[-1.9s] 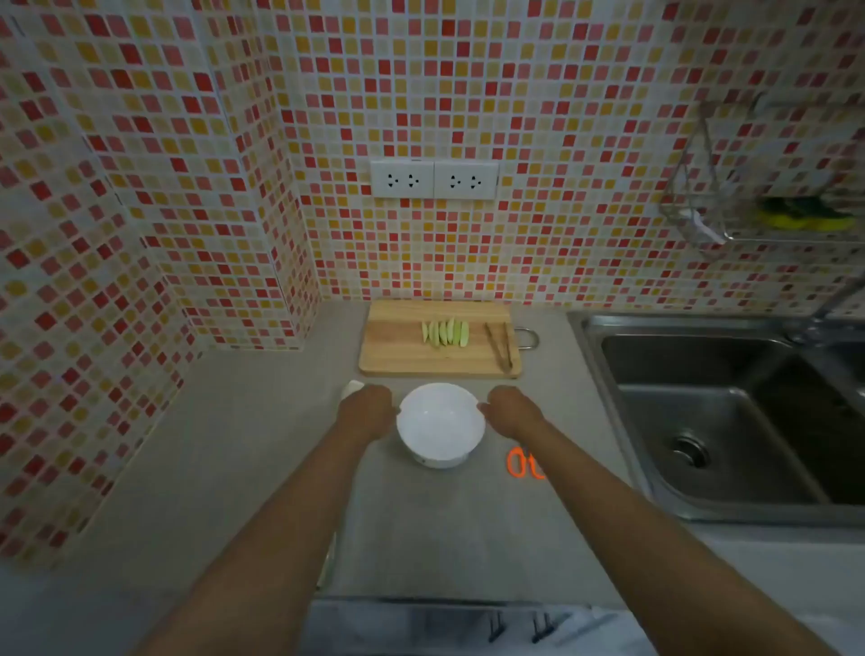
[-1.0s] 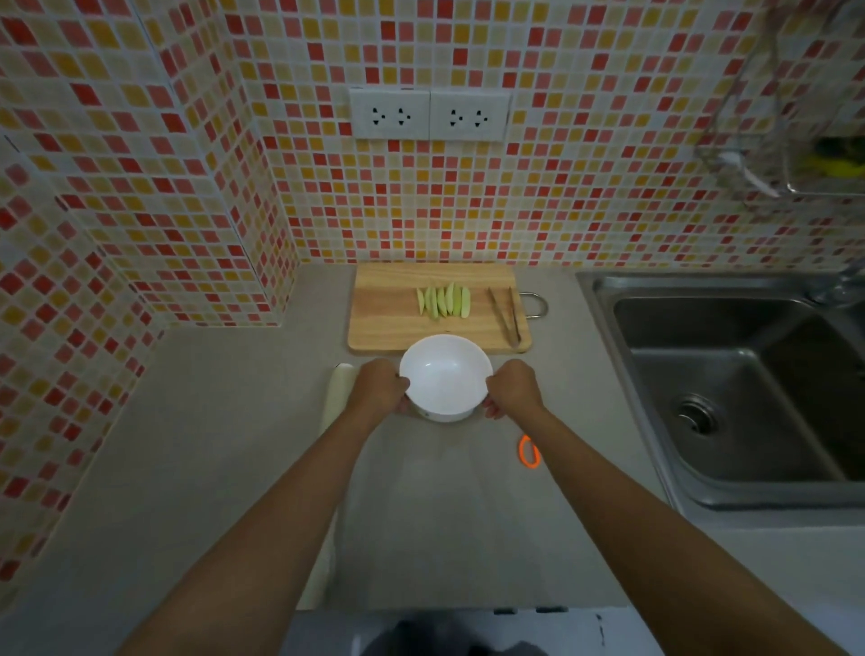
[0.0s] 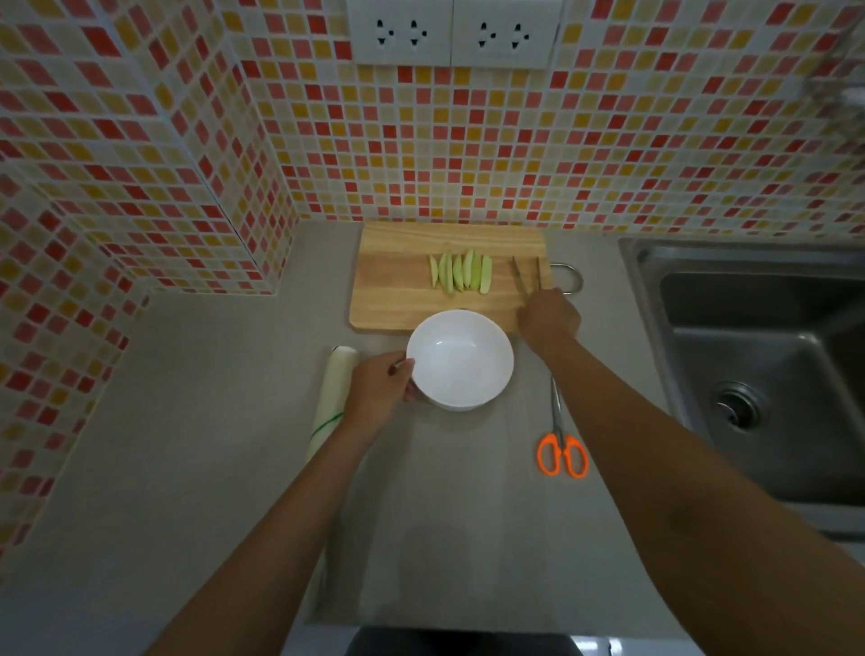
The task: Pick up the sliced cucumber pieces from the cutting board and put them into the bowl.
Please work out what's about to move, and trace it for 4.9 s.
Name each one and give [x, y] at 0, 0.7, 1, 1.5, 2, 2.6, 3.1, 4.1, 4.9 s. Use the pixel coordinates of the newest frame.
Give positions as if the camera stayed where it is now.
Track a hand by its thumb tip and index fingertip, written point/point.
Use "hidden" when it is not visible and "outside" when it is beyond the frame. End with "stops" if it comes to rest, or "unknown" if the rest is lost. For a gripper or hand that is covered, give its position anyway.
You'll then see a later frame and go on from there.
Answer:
metal tongs: [528, 280] [493, 280] [497, 282] [489, 384] [486, 279] [488, 305] [488, 325] [481, 316] [469, 293]
cucumber slice: [485, 275] [489, 271] [491, 271] [468, 357] [469, 367] stops
cucumber slice: [476, 271] [476, 271] [476, 271] [476, 271] [476, 271] [476, 273] [442, 378] stops
cucumber slice: [468, 268] [468, 268] [468, 268] [468, 268] [468, 268] [468, 268] [468, 268] [465, 279] [469, 360]
right hand: [532, 308]/[540, 303] [497, 301]/[501, 301] [501, 302]/[501, 310] [497, 408]/[514, 426] [483, 293]/[496, 303] [490, 329]/[510, 349] [487, 346]/[505, 366] [488, 344]/[510, 361] [466, 308]/[476, 311]

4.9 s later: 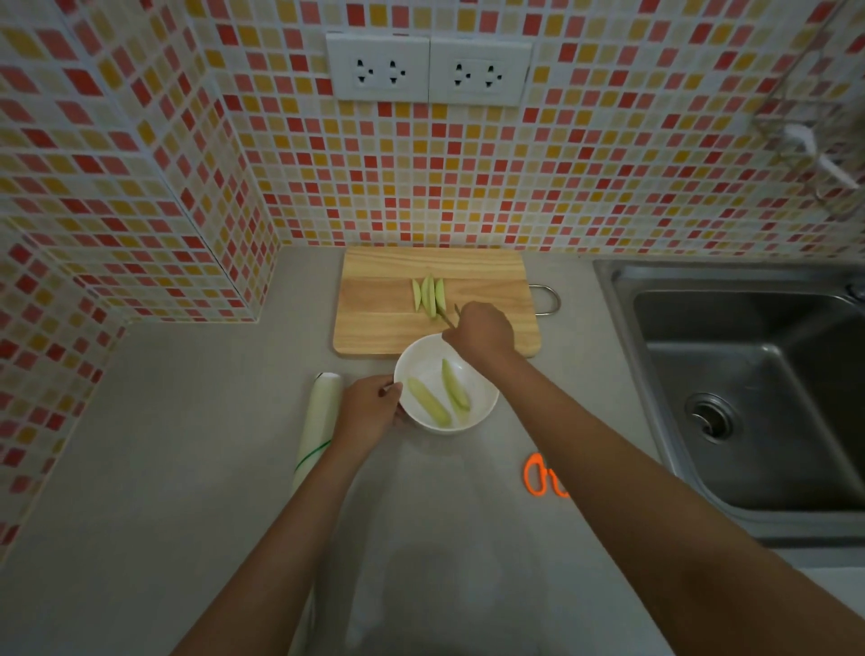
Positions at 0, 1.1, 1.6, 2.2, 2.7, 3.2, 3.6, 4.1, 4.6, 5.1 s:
metal tongs: [451, 317] [463, 333] [445, 307] [466, 378] [432, 307] [468, 392] [449, 335] [428, 297] [463, 402] [486, 355]
cucumber slice: [431, 298] [431, 298] [437, 293] [433, 398] stops
cucumber slice: [424, 293] [424, 293] [424, 293] [424, 293] [425, 291] [442, 355] [454, 386] [454, 386] hidden hidden
cucumber slice: [416, 293] [416, 293] [416, 293] [416, 293] [416, 293] [416, 293] [416, 293] [423, 290] [437, 373] [440, 384]
right hand: [449, 331]/[460, 334] [462, 354]/[486, 374] [447, 323]/[459, 333] [469, 397]/[497, 418] [435, 324]/[445, 332] [481, 417]/[501, 435] [453, 356]/[474, 375] [434, 315]/[437, 325] [472, 423]/[483, 442] [490, 381]/[501, 389]

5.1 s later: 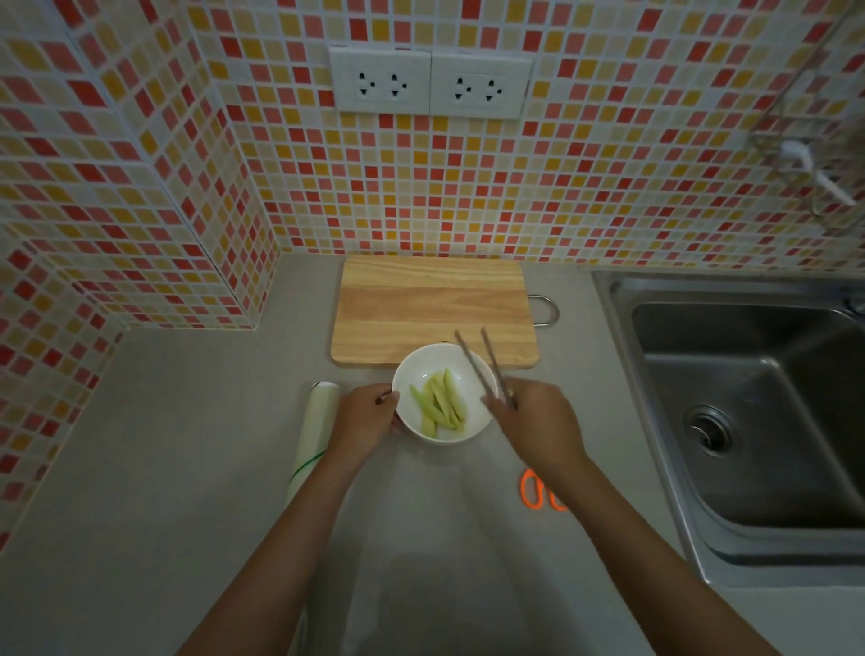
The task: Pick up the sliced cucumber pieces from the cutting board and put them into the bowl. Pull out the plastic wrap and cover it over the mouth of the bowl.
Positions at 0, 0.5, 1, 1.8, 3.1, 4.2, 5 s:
white bowl: [445, 392] [451, 375] [450, 373] [437, 568] outside stops
metal tongs: [484, 367] [500, 302] [505, 321] stops
roll of plastic wrap: [300, 480] [300, 480] [300, 480] [300, 480] [310, 505] [419, 442] [416, 454]
left hand: [391, 395]/[404, 405] [390, 394]/[404, 402] [391, 393]/[405, 398] [386, 454]/[394, 471] [315, 467]/[302, 490] [431, 394]/[419, 401] [421, 405]/[413, 410]
right hand: [487, 393]/[498, 401] [513, 333]/[509, 342] [492, 345]/[500, 378] [497, 449]/[490, 498] [524, 441]/[519, 475] [449, 368]/[450, 376] [467, 348]/[462, 362]

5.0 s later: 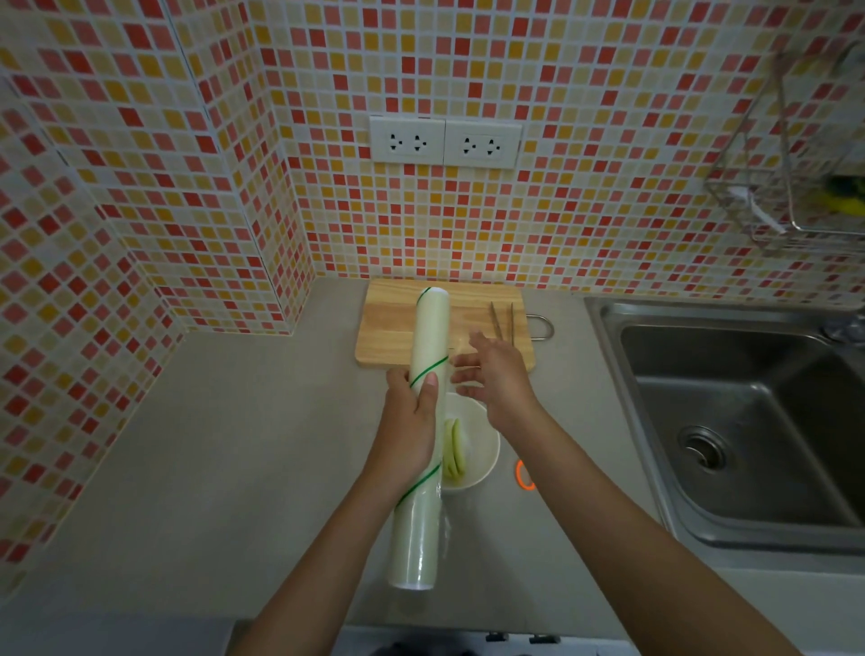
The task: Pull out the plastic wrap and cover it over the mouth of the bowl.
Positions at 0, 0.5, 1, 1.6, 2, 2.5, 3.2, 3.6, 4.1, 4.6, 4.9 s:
roll of plastic wrap: [424, 433] [424, 428] [421, 426] [425, 414] [426, 401] [410, 377] [413, 365] [416, 375] [430, 417] [424, 428] [417, 437]
left hand: [430, 369]/[423, 376] [431, 363]/[425, 369] [421, 359]/[416, 372] [432, 351]/[426, 361] [432, 340]/[425, 349] [408, 319]/[402, 332] [408, 309]/[401, 322] [410, 316]/[406, 331] [424, 355]/[427, 377] [440, 371]/[436, 397] [416, 375]/[428, 403]
right hand: [467, 332]/[464, 345] [441, 327]/[442, 348] [461, 342]/[466, 355] [454, 351]/[454, 372] [448, 361]/[451, 386] [426, 416]/[444, 450] [435, 381]/[440, 405] [438, 364]/[440, 393] [457, 364]/[450, 390] [475, 371]/[463, 394] [491, 383]/[476, 403]

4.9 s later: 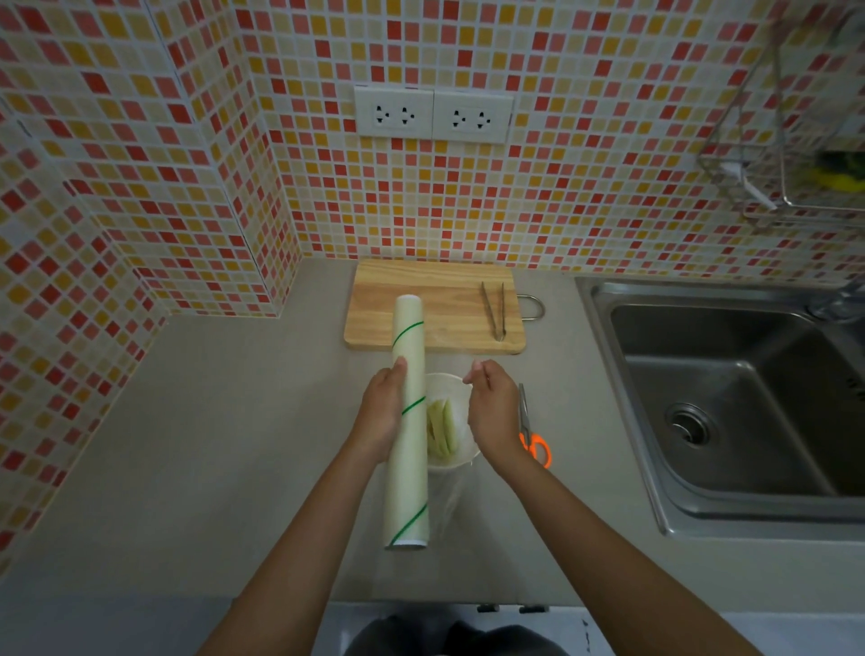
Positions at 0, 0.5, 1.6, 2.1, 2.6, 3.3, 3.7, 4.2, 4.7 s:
roll of plastic wrap: [408, 418] [404, 421] [379, 419] [375, 423] [374, 430] stops
left hand: [406, 355]/[418, 383] [437, 371]/[420, 385] [395, 374]/[389, 376] [386, 371]/[390, 376] [387, 384]/[384, 383] [388, 387]/[377, 375] [388, 387]/[373, 371] [389, 387]/[373, 370] [382, 390]/[382, 393]
right hand: [482, 362]/[466, 382] [501, 371]/[483, 371] [524, 381]/[506, 384] [526, 382]/[511, 386] [517, 392]/[499, 417] [480, 390]/[472, 380] [492, 386]/[462, 382] [488, 386]/[473, 377] [479, 386]/[460, 383]

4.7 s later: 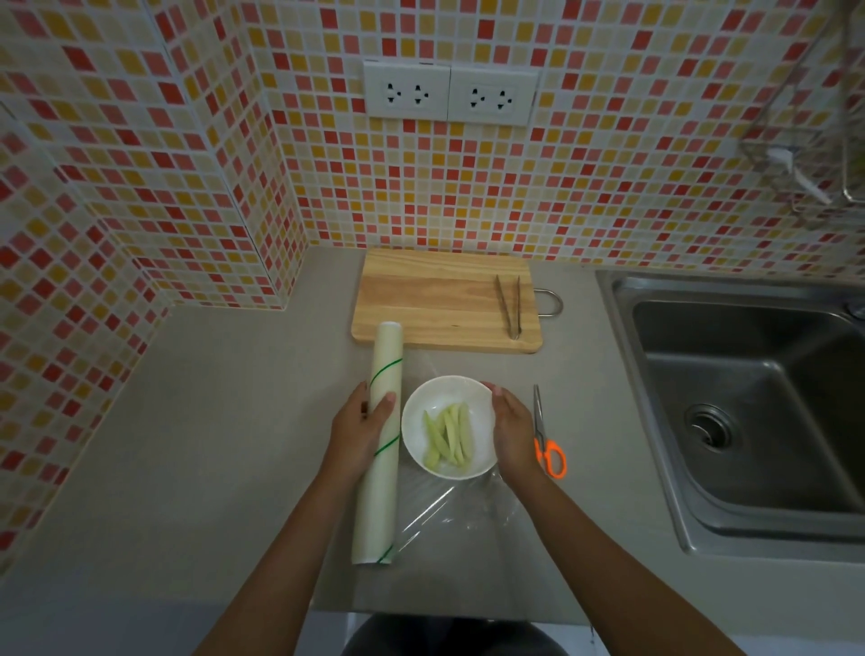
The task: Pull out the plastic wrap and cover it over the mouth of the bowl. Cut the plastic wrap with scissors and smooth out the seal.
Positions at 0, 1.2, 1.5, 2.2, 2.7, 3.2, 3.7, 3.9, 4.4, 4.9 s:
roll of plastic wrap: [383, 440] [359, 430] [355, 426] [351, 428] [353, 426] [353, 422] [352, 416] stops
orange-handled scissors: [545, 441] [545, 441] [545, 441] [545, 441] [545, 441] [536, 448] [528, 463] [519, 474] [397, 652] [323, 635]
left hand: [391, 393]/[390, 397] [363, 387]/[370, 401] [355, 383]/[367, 399] [347, 383]/[365, 392] [352, 380]/[364, 397] [354, 377]/[361, 389] [353, 373]/[363, 386] stops
right hand: [492, 391]/[472, 387] [493, 387]/[472, 384] [493, 388]/[474, 384] [493, 385]/[472, 385] [502, 379]/[485, 379] [535, 451]/[555, 454] [529, 448]/[548, 468] [521, 443]/[514, 472] [406, 582]/[412, 632] [348, 544]/[349, 609]

